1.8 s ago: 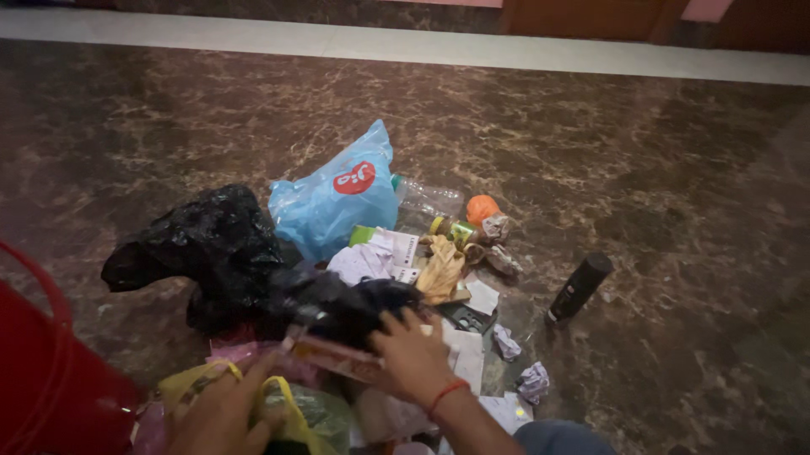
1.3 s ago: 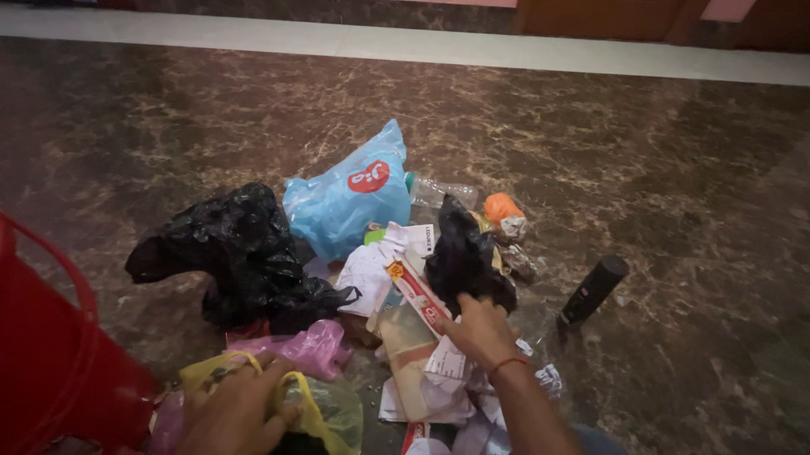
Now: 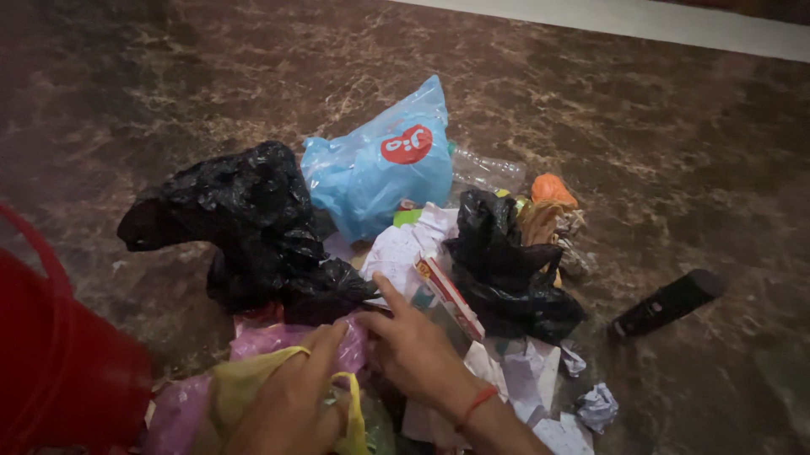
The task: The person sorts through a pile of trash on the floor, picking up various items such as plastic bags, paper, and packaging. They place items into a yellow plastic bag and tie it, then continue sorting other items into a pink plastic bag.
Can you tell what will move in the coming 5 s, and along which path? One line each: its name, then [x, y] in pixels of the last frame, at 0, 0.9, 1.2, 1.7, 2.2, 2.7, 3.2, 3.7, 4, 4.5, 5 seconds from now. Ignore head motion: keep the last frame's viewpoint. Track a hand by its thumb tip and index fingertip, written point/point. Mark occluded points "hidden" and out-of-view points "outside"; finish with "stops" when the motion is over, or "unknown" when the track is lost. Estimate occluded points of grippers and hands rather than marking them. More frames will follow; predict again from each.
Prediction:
yellow plastic bag: [289, 402] [313, 421] [313, 431] [307, 427] [306, 424] [312, 418] [309, 420] [284, 414] [278, 418] [280, 415] [284, 406]
small knotted black bag: hidden [346, 382] [354, 393] [420, 378] [401, 417] stops
crumpled black plastic bag: [506, 272] [506, 272] [506, 272] [506, 272] [506, 272] [472, 286] [456, 271] [413, 284] [391, 290] [405, 298] [375, 320]
large glossy black plastic bag: [278, 276] [278, 276] [278, 276] [278, 276] [278, 276] [278, 276] [278, 276] [278, 276] [278, 276] [278, 276] [257, 306]
flat blue and red package: [445, 298] [445, 298] [445, 298] [445, 298] [442, 308] hidden hidden hidden hidden [362, 355] [362, 355]
green and white carton: [418, 220] [418, 220] [418, 220] [418, 220] [418, 220] [418, 220] [418, 220] [418, 220] [418, 220] [418, 220] [382, 242]
left hand: [350, 402]/[340, 317] [328, 385]/[336, 339] [337, 372]/[326, 338] [350, 416]/[351, 351] [333, 419]/[338, 349] [328, 453]/[332, 418] outside/[355, 383] [362, 426]/[350, 320] [355, 430]/[380, 354] [349, 437]/[362, 361] [353, 436]/[361, 366]
right hand: [373, 345]/[362, 319] [373, 399]/[344, 370] [377, 403]/[378, 314] [429, 376]/[441, 318] [449, 333]/[460, 299] [423, 396]/[421, 355] [471, 319]/[500, 286] [419, 375]/[418, 331] [408, 400]/[387, 366] [475, 290]/[483, 257] [408, 327]/[393, 302]

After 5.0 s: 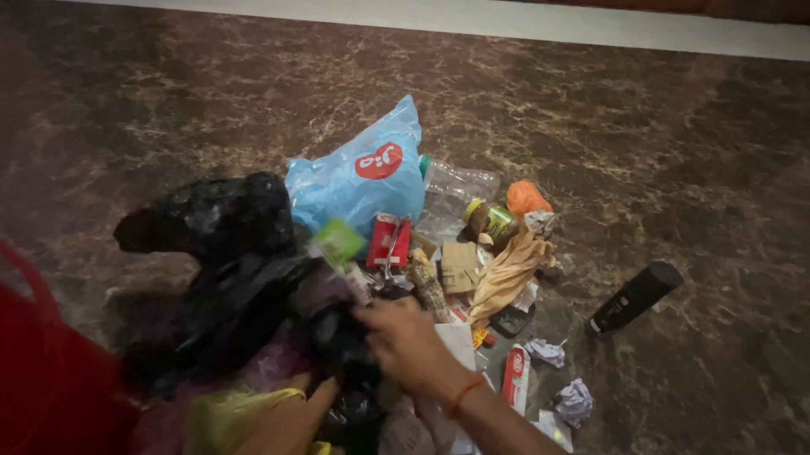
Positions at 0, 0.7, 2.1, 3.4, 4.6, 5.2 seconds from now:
yellow plastic bag: [253, 422] [247, 427] [245, 429] [235, 426] outside outside
crumpled black plastic bag: [339, 331] [348, 325] [349, 324] [331, 325] [247, 392] [247, 392]
wadded black plastic bag: hidden hidden hidden [352, 376] [359, 368] [294, 429]
green and white carton: [342, 253] [394, 290] stops
left hand: [325, 450]/[334, 377] outside/[324, 372] [326, 454]/[330, 371] [345, 425]/[311, 327] [293, 437]/[282, 339] outside/[213, 424]
right hand: [374, 337]/[358, 312] [417, 313]/[400, 299] [426, 330]/[439, 319] [390, 296]/[382, 304] [383, 372]/[371, 344] [322, 447]/[279, 390]

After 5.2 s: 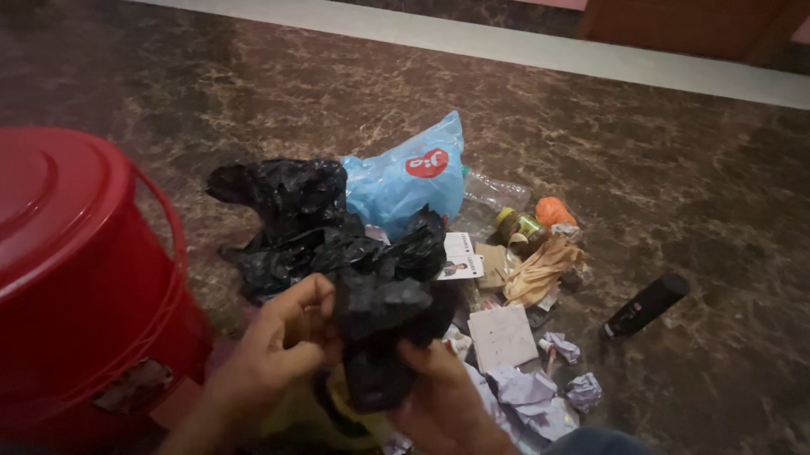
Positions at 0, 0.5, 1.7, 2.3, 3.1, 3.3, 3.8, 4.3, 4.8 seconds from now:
yellow plastic bag: [316, 411] [279, 404] [314, 404] [331, 390] [302, 377] [302, 380] [319, 383] stops
small knotted black bag: [394, 345] [394, 345] [394, 345] [394, 345] [394, 345] [394, 345] [394, 345] [389, 360] [472, 304]
crumpled black plastic bag: [411, 250] [411, 250] [411, 250] [411, 250] [411, 250] [411, 250] [411, 250] [411, 250] [490, 238]
wadded black plastic bag: [386, 331] [339, 389] [322, 344] [343, 374] [332, 390] [329, 394] [322, 406] [338, 426] hidden
left hand: [323, 356]/[328, 321] [321, 317]/[326, 285] [297, 303]/[297, 299] [317, 379]/[339, 350] [349, 424]/[353, 403] [337, 424]/[343, 401] [329, 380]/[342, 355] [365, 392]/[380, 364] [351, 414]/[359, 379]
right hand: [411, 339]/[373, 306] [362, 402]/[339, 372] [376, 419]/[373, 376] [398, 389]/[386, 388] [351, 398]/[345, 384] [316, 451]/[310, 436] [393, 333]/[383, 316] [394, 383]/[386, 337] [472, 310]/[487, 272]

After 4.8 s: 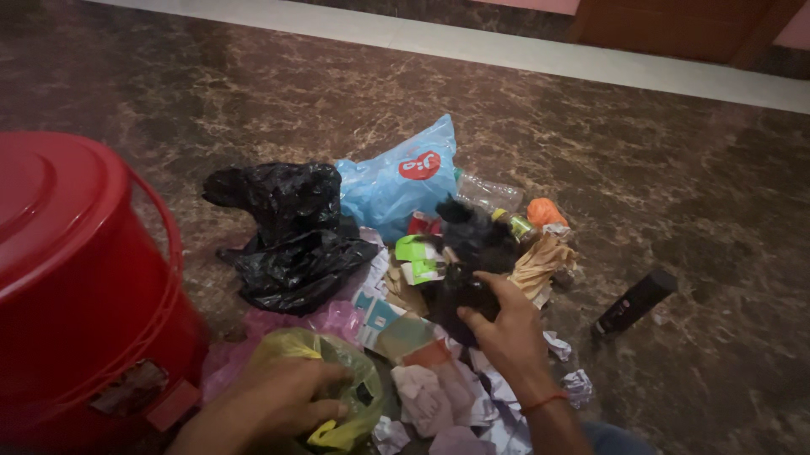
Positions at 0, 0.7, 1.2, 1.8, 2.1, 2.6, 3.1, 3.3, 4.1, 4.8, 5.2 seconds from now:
small knotted black bag: [463, 303] [430, 317] [417, 309] [502, 255] [490, 267] stops
crumpled black plastic bag: [478, 238] [468, 223] stops
flat blue and red package: [399, 331] [399, 331] [385, 327] [454, 262] [448, 268] [458, 268] stops
white square card: [495, 334] [495, 334] [495, 334] [470, 318] [474, 325] [482, 337] [482, 337] [482, 337] hidden hidden hidden
crumpled white paper sheet: [513, 384] [513, 384] [513, 384] [484, 374] [470, 369] [463, 370] [463, 370] [463, 370] [463, 370] [426, 357] [432, 364]
right hand: [464, 310]/[478, 272] [415, 352]/[442, 297] [411, 352]/[434, 299] [484, 287]/[522, 252] [445, 326]/[449, 294] [391, 404]/[385, 368] [397, 411]/[392, 393] [411, 385]/[406, 371] [478, 401]/[489, 397] [432, 346]/[440, 340] [491, 340]/[517, 315]

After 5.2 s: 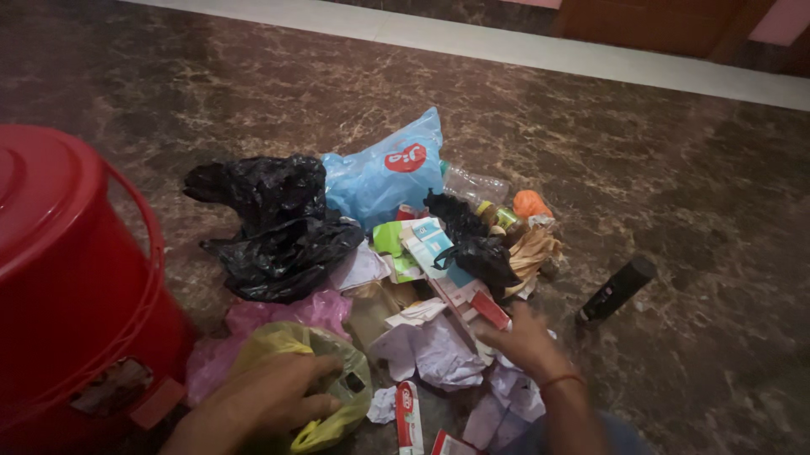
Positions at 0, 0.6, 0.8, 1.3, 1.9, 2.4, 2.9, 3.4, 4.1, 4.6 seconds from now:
wadded black plastic bag: hidden hidden hidden hidden hidden [288, 372] [301, 359] [304, 365] [316, 371] [315, 376]
tan plastic bag: [533, 253] [543, 282] [536, 285] stops
left hand: [333, 406]/[339, 379] [336, 415]/[346, 375] [338, 415]/[345, 377] [335, 413]/[346, 373] [328, 331]/[329, 316] [277, 288]/[288, 282] [224, 267]/[238, 259] [251, 282]/[249, 261] [271, 305]/[269, 286] [243, 414]/[212, 409]
right hand: [480, 333]/[505, 308] [434, 329]/[450, 306] [464, 310]/[489, 293] [545, 313]/[577, 339] [388, 348]/[383, 333] [335, 420]/[351, 414] [375, 351]/[377, 341] [399, 327]/[397, 321] [392, 328]/[385, 325] [404, 318]/[398, 317]

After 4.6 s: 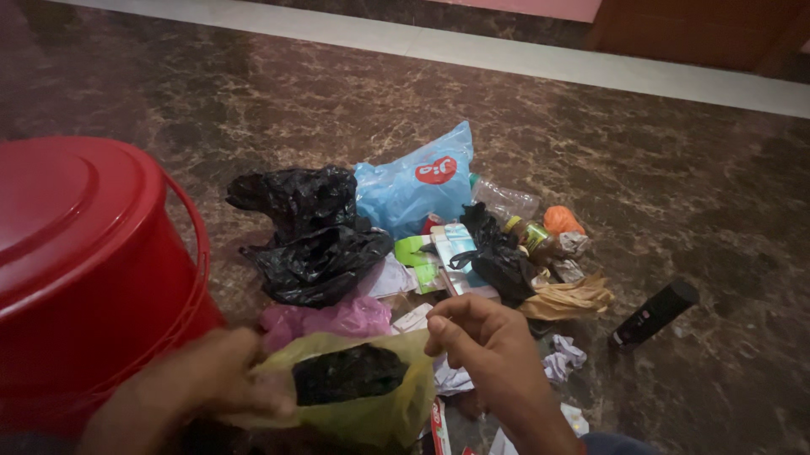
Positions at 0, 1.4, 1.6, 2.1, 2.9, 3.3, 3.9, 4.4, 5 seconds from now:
yellow plastic bag: [344, 389] [375, 408] [382, 407] [384, 405] [349, 411] [346, 409] [358, 403] [363, 397] [370, 391]
left hand: [279, 406]/[250, 399] [378, 391]/[382, 379] [355, 382]/[364, 378] [377, 368]/[391, 350] [350, 358]/[349, 365] [364, 362]/[363, 366] [316, 385]/[296, 381] [316, 368]/[303, 368] [322, 362]/[302, 366]
right hand: [436, 323]/[430, 321] [390, 356]/[388, 345] [394, 351]/[389, 340] [387, 346]/[382, 339] [358, 380]/[353, 385] [392, 341]/[397, 361] [449, 327]/[469, 357] [451, 323]/[468, 353] [441, 323]/[450, 347]

